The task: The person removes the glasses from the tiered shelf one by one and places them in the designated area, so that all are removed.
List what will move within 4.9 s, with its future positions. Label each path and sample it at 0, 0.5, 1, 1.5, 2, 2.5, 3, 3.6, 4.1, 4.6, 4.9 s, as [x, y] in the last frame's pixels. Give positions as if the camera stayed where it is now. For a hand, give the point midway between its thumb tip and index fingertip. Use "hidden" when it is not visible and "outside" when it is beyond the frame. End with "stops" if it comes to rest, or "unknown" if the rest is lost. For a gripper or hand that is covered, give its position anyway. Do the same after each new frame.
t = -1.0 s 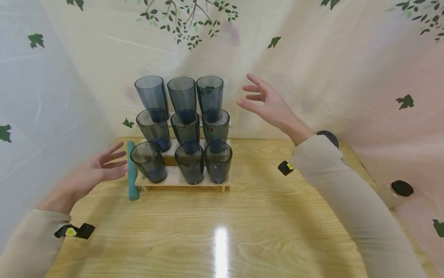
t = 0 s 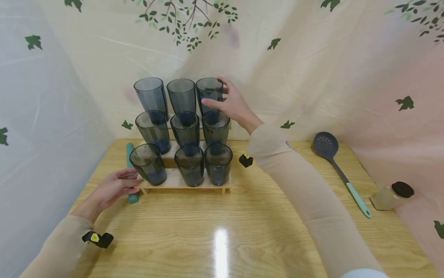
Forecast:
smoky blue glass: [210, 97] [210, 97] [209, 97] [210, 96] [218, 94] [245, 92] [274, 104] [294, 128] [303, 133] [306, 138] [306, 139]
right hand: [211, 87] [211, 89] [211, 90] [211, 89] [220, 84] [248, 80] [278, 95] [299, 120] [308, 125] [311, 129] [311, 131]

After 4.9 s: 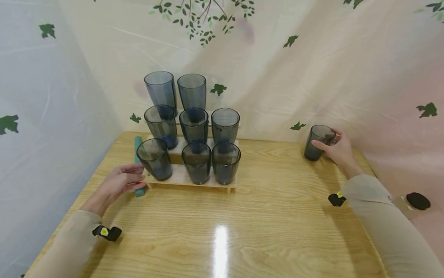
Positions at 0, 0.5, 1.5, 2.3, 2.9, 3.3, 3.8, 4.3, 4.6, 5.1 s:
right hand: [323, 134] [324, 135] [326, 139] [331, 129] [308, 87] [256, 78] [209, 79] [196, 86] stops

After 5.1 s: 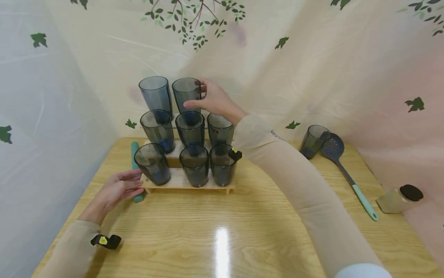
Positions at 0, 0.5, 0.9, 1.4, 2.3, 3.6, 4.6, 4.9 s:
smoky blue glass: [187, 97] [188, 96] [194, 84] [217, 68] [272, 91] [285, 135] [287, 140] [288, 140]
right hand: [189, 92] [190, 90] [197, 75] [220, 61] [272, 88] [287, 130] [290, 134] [291, 135]

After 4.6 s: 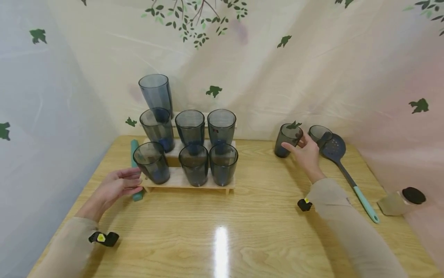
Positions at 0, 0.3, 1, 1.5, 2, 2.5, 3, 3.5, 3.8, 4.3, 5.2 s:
right hand: [292, 134] [293, 135] [293, 136] [294, 135] [291, 97] [232, 74] [194, 71] [162, 80] [159, 86] [158, 88] [162, 81]

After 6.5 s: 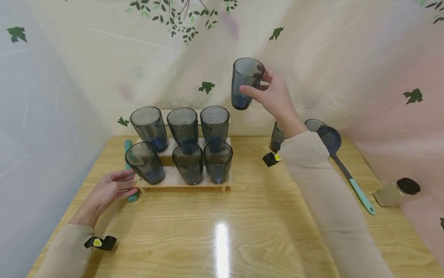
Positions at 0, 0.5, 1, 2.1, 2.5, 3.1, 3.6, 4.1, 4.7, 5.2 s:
smoky blue glass: [246, 83] [254, 114] [251, 130] [252, 134] stops
right hand: [247, 76] [260, 108] [256, 123] [255, 129] [255, 129] [256, 129] [260, 112] [227, 113] [217, 120] [216, 124]

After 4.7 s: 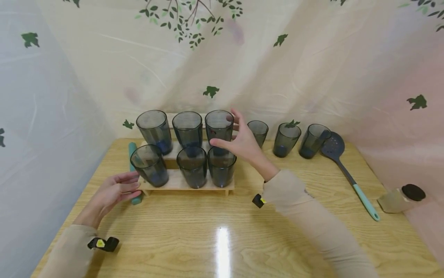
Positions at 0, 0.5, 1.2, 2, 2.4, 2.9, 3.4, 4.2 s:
smoky blue glass: [219, 130] [220, 130] [219, 130] [233, 120] [243, 121] [269, 124] [305, 139] [325, 158]
right hand: [222, 123] [220, 127] [221, 126] [235, 116] [245, 116] [271, 119] [308, 135] [327, 156]

